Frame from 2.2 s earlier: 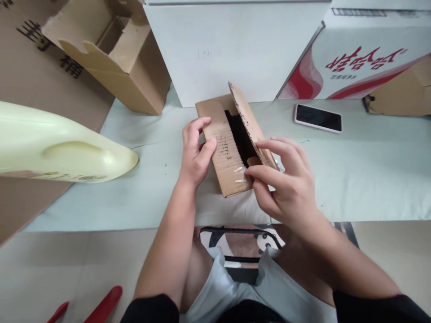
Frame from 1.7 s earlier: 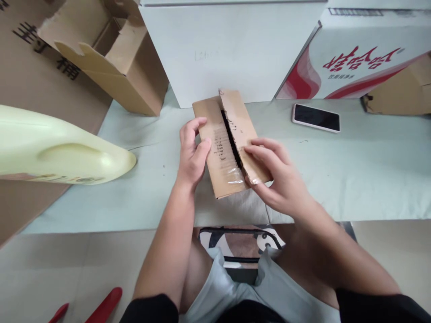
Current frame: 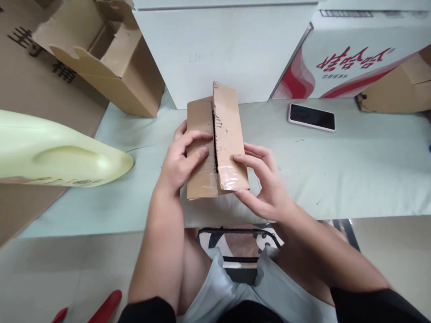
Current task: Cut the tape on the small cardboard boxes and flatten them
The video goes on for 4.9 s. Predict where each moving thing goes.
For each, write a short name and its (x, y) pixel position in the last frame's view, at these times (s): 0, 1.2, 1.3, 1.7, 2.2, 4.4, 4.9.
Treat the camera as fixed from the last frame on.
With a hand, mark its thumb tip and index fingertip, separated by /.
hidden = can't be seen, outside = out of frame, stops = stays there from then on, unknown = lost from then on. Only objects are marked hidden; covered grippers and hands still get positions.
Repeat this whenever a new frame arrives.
small brown cardboard box: (216, 145) (205, 138) (201, 137) (198, 137) (196, 129) (218, 154) (216, 151)
left hand: (211, 151)/(210, 141) (179, 134)/(175, 146) (168, 132)/(167, 146) (162, 130)/(154, 151) (176, 140)/(177, 151) unknown
right hand: (231, 193)/(230, 160) (246, 172)/(239, 157) (250, 166)/(247, 165) (247, 166)/(244, 174) (250, 159)/(247, 140) (285, 142)/(277, 150) (281, 141)/(278, 146)

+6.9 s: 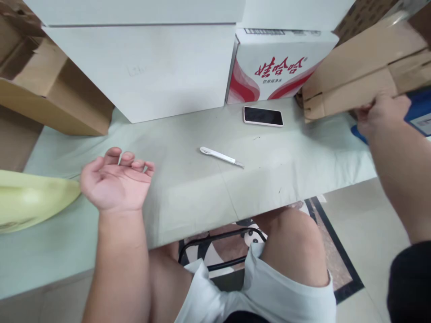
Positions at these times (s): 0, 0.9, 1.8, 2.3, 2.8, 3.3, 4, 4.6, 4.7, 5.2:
small brown cardboard box: (364, 72) (297, 95) stops
small brown cardboard box with tabbed flaps: (51, 85) (51, 85) (96, 141) (154, 199) (161, 195) (181, 170) (181, 172) (183, 175) (184, 172) (178, 153)
left hand: (98, 157)/(114, 154) (55, 162)/(71, 164) outside (53, 158)/(49, 159) (68, 164)/(63, 157) (23, 164)/(83, 158) (90, 159)/(101, 149) (122, 154)/(132, 147) (117, 153)/(123, 146) (92, 153)/(108, 148)
right hand: (376, 98)/(368, 84) (184, 145)/(177, 142) (117, 150)/(121, 167) (175, 245)/(169, 228) (182, 235)/(190, 207) (205, 170)/(211, 143) (204, 183)/(193, 166) (211, 185)/(189, 172) (219, 168)/(203, 152) (226, 161)/(214, 141)

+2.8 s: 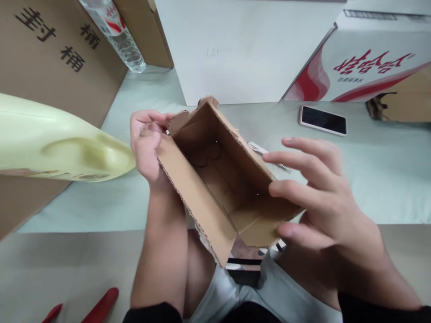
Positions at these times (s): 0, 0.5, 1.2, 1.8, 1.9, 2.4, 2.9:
small brown cardboard box with tabbed flaps: (222, 179) (241, 159) (239, 161) (237, 164) (236, 161) (231, 141) (255, 150)
left hand: (161, 131)/(159, 123) (138, 123)/(176, 128) (187, 130)/(185, 122) (197, 132)/(205, 126) (189, 129)/(195, 123) (165, 125)/(176, 123) (214, 141)/(211, 175)
right hand: (271, 228)/(267, 200) (280, 164)/(303, 138) (272, 178)/(269, 158) (289, 183)/(262, 164) (297, 166)/(274, 145) (303, 160)/(281, 136) (294, 164)/(275, 140)

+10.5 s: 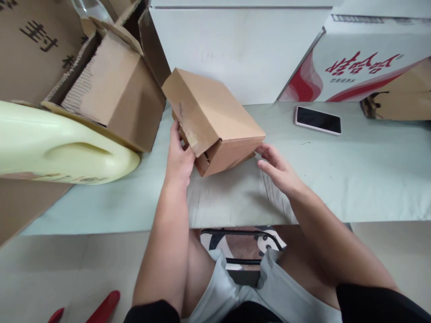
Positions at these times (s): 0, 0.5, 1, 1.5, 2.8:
small brown cardboard box with tabbed flaps: (215, 124) (237, 126) (238, 123) (238, 123) (230, 153)
left hand: (204, 138)/(187, 116) (193, 135)/(188, 115) (205, 141)/(201, 127) (220, 148)/(206, 136) (195, 135)/(184, 146)
right hand: (255, 161)/(251, 147) (264, 157)/(262, 140) (262, 154)/(268, 140) (262, 152)/(276, 136) (297, 137)/(289, 144)

